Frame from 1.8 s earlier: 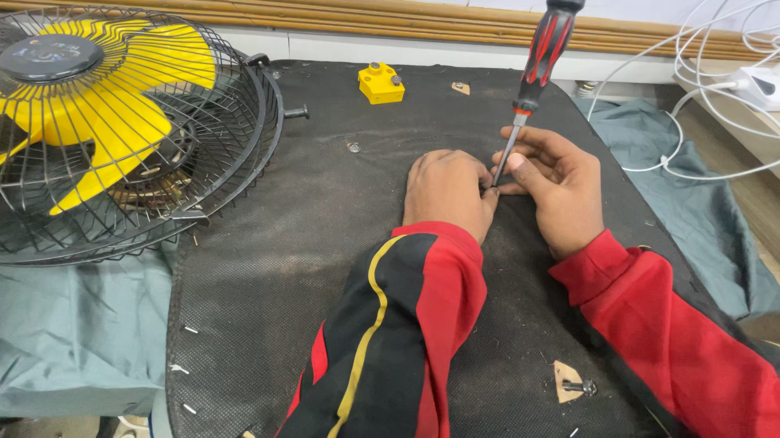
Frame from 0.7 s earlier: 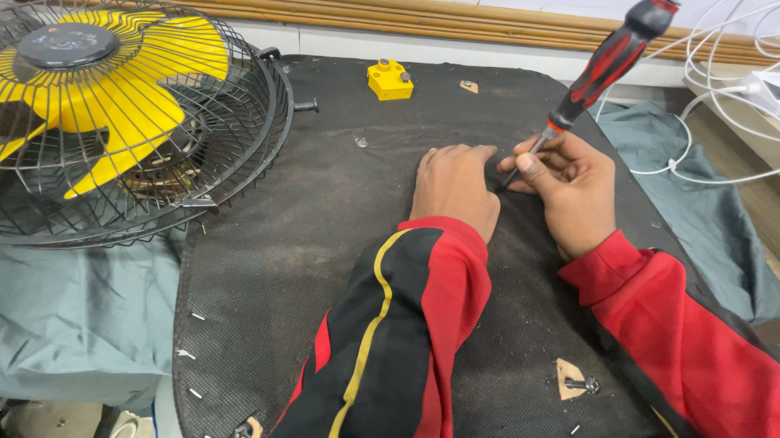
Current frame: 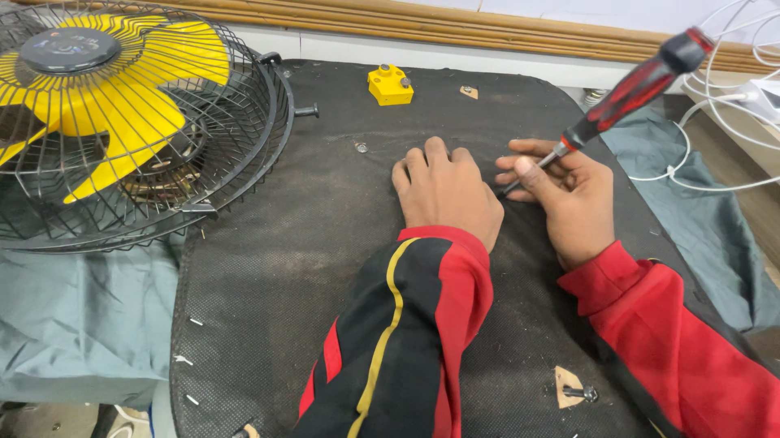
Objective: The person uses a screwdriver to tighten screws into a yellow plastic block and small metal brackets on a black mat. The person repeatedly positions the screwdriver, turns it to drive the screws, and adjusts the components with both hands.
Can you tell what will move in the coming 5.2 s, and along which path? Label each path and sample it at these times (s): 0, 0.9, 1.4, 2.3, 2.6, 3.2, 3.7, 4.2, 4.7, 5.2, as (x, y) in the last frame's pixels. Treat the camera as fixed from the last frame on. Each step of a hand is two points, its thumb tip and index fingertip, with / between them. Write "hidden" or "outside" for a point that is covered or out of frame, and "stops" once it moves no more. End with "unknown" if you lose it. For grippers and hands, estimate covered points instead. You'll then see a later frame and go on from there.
red and black screwdriver: (606, 113) (589, 104) (601, 110) (614, 65) (585, 60) (611, 66) (588, 64) (606, 67) (608, 63) (508, 88)
small dark metal bolt: hidden (471, 161) (421, 123) (414, 133) stops
left hand: (477, 183)/(459, 167) (467, 168)/(473, 154) (420, 130)/(420, 117) (416, 140)/(414, 129) stops
right hand: (525, 168)/(519, 152) (510, 176)/(510, 163) (520, 169)/(523, 165) (552, 130)/(559, 128) (552, 127)/(546, 121) (559, 136)/(556, 116) (543, 132)/(561, 117) (539, 134)/(562, 125) (551, 131)/(553, 120) (555, 135)/(570, 105)

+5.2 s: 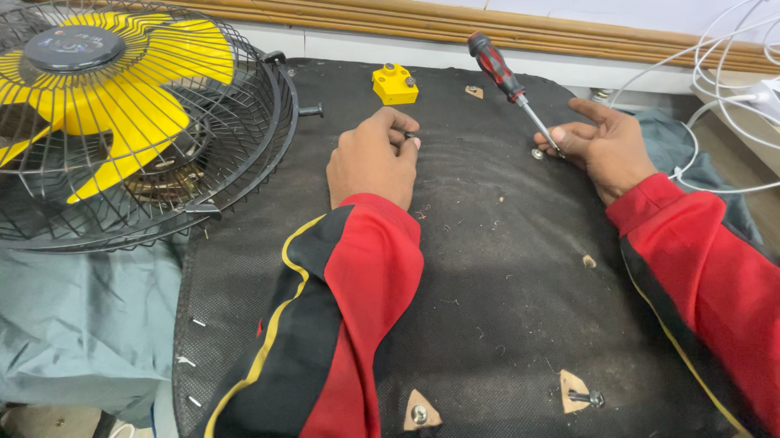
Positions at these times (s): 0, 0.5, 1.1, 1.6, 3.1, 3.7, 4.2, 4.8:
red and black screwdriver: (508, 85) (494, 122) (501, 117) (497, 118) (515, 135) (524, 139) (584, 128) (560, 147)
small dark metal bolt: (411, 135) (424, 144) (511, 151) (480, 160) (494, 173) (501, 170) stops
left hand: (412, 143)/(412, 133) (434, 152)/(432, 139) (515, 155)/(514, 141) (479, 166)/(488, 143) (499, 180)/(492, 148) (501, 178)/(503, 161) (496, 182)/(448, 73) (498, 180)/(447, 75)
right hand: (556, 132)/(572, 102) (561, 166)/(540, 148) (548, 174)/(540, 153) (545, 170)/(539, 151) (556, 187)/(549, 169) (558, 175)/(570, 175) (574, 165)/(591, 182) (577, 181)/(586, 183)

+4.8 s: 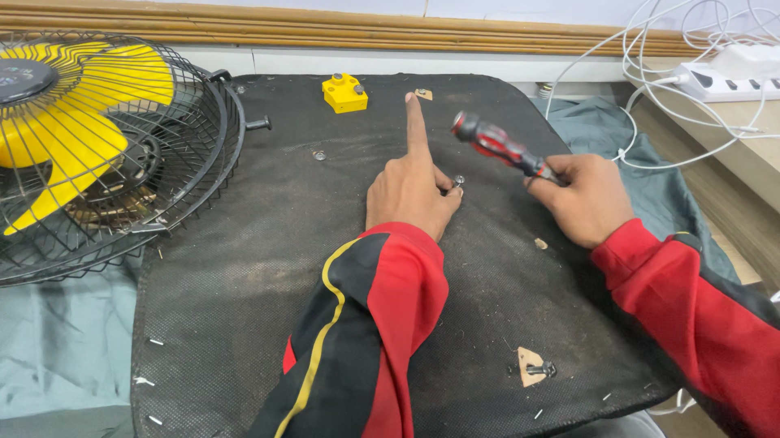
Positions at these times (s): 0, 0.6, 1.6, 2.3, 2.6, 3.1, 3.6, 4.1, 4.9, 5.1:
red and black screwdriver: (512, 153) (502, 171) (511, 175) (532, 153) (530, 152) (567, 102) (503, 118) (517, 113) (542, 112) (538, 110)
small dark metal bolt: (458, 181) (458, 182) hidden (455, 184) (454, 183) (449, 164) hidden hidden hidden hidden
left hand: (456, 189)/(397, 93) (456, 192)/(403, 95) (453, 196)/(411, 103) (452, 195)/(412, 108) (453, 193)/(423, 121) (456, 170)/(451, 162) (477, 219)/(464, 196) (479, 182)/(466, 165) (448, 195)/(445, 187) (450, 197)/(447, 190)
right hand: (530, 184)/(539, 185) (532, 195)/(543, 192) (540, 194)/(551, 179) (551, 183)/(560, 175) (544, 180)/(565, 192) (530, 111)/(504, 163) (496, 146)/(497, 183) (511, 141)/(508, 177) (486, 144)/(478, 165) (481, 147)/(476, 166)

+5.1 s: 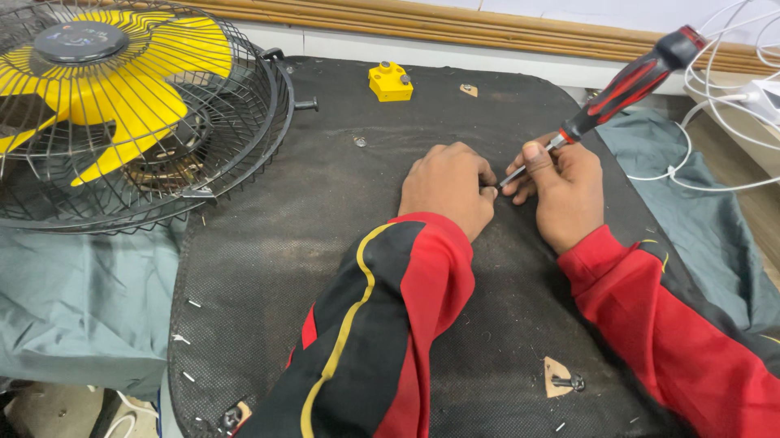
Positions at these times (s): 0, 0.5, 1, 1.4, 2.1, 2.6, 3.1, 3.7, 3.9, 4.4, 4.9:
red and black screwdriver: (600, 108) (547, 92) (540, 101) (574, 99) (541, 97) (549, 94) (548, 97) (543, 90) (545, 89) (561, 92) (629, 109)
small dark metal bolt: hidden (492, 190) (491, 182) (491, 184) (492, 183) (489, 184) (495, 180) (497, 183) (495, 174) (494, 175) (481, 170)
left hand: (491, 191)/(488, 184) (489, 194)/(485, 190) (494, 196)/(483, 190) (493, 194)/(485, 188) (492, 193)/(483, 182) (492, 189)/(483, 176) (494, 189)/(485, 185) (496, 186)/(486, 183) (496, 185)/(487, 179) (495, 186)/(490, 160) (486, 179)/(478, 139)
right hand: (531, 142)/(522, 162) (503, 141)/(504, 159) (502, 164)/(496, 172) (499, 166)/(507, 160) (499, 166)/(506, 155) (492, 167)/(494, 168) (504, 165)/(493, 161) (501, 163)/(506, 158) (503, 164)/(508, 154) (509, 171)/(510, 161) (526, 159)/(530, 148)

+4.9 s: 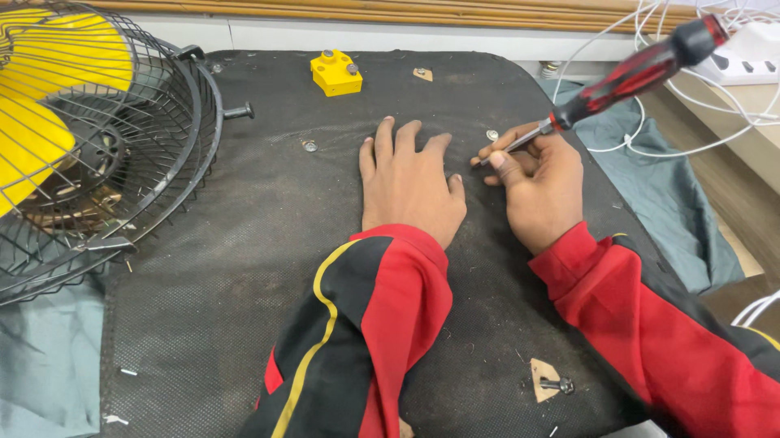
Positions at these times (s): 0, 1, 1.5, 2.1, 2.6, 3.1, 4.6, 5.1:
red and black screwdriver: (595, 99) (527, 68) (541, 84) (579, 100) (546, 98) (537, 93) (544, 100) (551, 122)
small dark metal bolt: (450, 177) (422, 168) stops
left hand: (455, 180)/(443, 137) (457, 188)/(423, 131) (456, 188)/(423, 133) (449, 196)/(417, 131) (421, 185)/(410, 139) (424, 193)/(406, 139) (449, 205)/(449, 172) (458, 205)/(437, 154)
right hand: (495, 155)/(497, 143) (454, 130)/(454, 122) (482, 161)/(482, 152) (495, 160)/(493, 153) (465, 166)/(464, 159) (466, 173)/(466, 166) (469, 180)/(469, 170) (478, 208)/(478, 199)

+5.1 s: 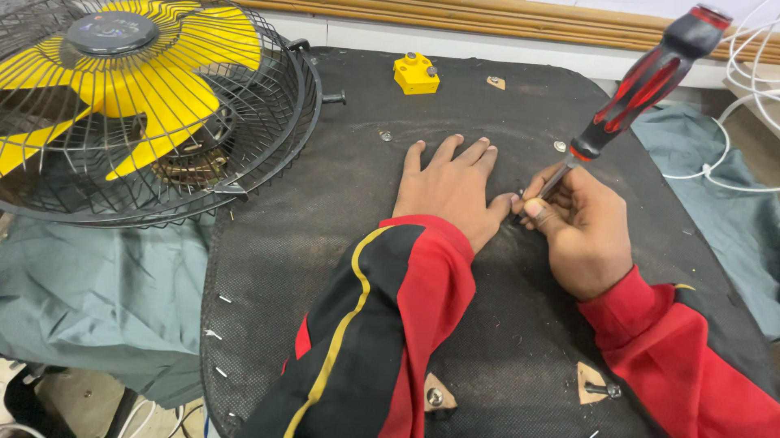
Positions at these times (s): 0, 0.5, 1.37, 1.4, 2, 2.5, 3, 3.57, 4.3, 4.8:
red and black screwdriver: (609, 122) (645, 115) (597, 89) (603, 92) (633, 112) (662, 127) (624, 101) (625, 105) (620, 101) (623, 99)
small dark metal bolt: (476, 158) (476, 158) (476, 158) (476, 158) hidden hidden (518, 182) (521, 190) hidden hidden
left hand: (507, 197)/(490, 148) (512, 189)/(492, 126) (484, 232)/(481, 192) (486, 230)/(484, 193) (502, 209)/(511, 172) (467, 210)/(488, 141) (516, 197)/(527, 156) (517, 186)/(512, 186) (530, 165)/(513, 171) (528, 169)/(511, 174)
right hand: (527, 202)/(528, 192) (553, 193)/(553, 182) (511, 172)/(512, 162) (514, 172)/(515, 162) (542, 182)/(546, 177) (564, 165)/(563, 161) (532, 174)/(538, 163) (531, 176)/(542, 170) (532, 169)/(537, 165) (534, 167)/(541, 158)

